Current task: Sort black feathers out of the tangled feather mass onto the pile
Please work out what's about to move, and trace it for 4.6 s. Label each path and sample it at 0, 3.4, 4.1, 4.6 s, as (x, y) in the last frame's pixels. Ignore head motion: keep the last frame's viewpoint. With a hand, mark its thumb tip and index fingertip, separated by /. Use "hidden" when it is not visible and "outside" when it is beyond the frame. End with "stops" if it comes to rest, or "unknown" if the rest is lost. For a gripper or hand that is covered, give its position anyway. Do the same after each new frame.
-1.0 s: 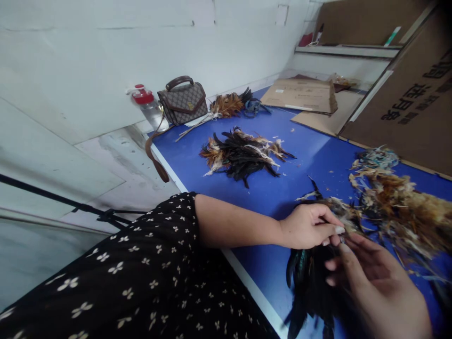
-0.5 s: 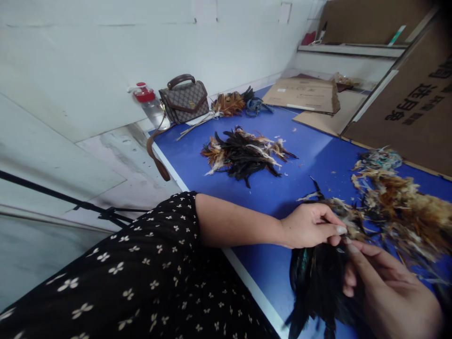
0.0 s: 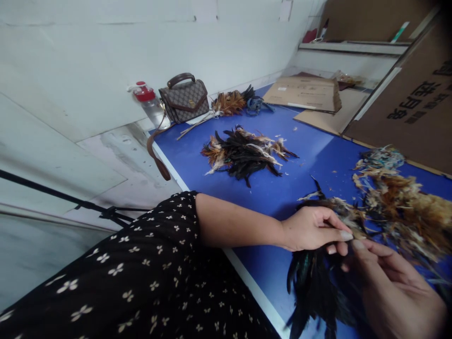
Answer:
left hand: (368, 247)/(345, 235) (358, 270)/(347, 247) (348, 272)/(342, 247) (356, 263)/(345, 246)
right hand: (352, 248)/(357, 243) (353, 268)/(356, 263) (357, 265)/(358, 259) (353, 266)/(357, 257)

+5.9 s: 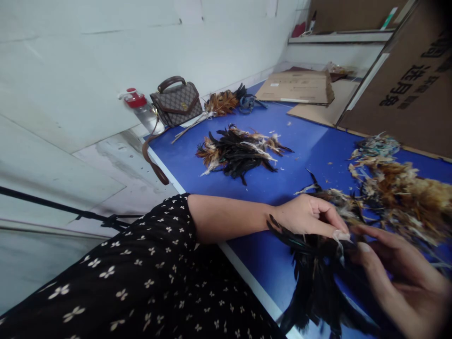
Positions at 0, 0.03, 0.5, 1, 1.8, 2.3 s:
left hand: (346, 255)/(339, 233) (346, 256)/(339, 234) (349, 263)/(336, 237) (348, 240)/(338, 237) (355, 233)/(328, 218) (338, 234)/(330, 233)

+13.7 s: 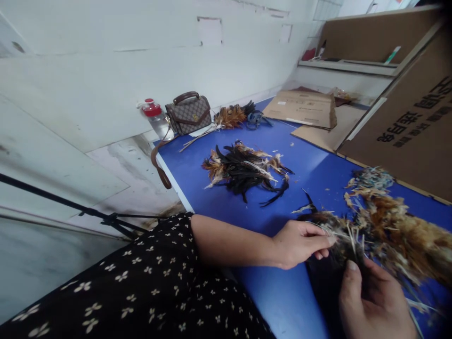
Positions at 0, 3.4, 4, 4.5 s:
tangled mass of dark feathers: (342, 247) (326, 235) (327, 239) (328, 244)
small tuft of black feathers: hidden (284, 219) (288, 229) (286, 254)
left hand: (354, 244)/(334, 247) (317, 180)/(302, 189) (336, 213)/(323, 212) (352, 248)/(329, 241)

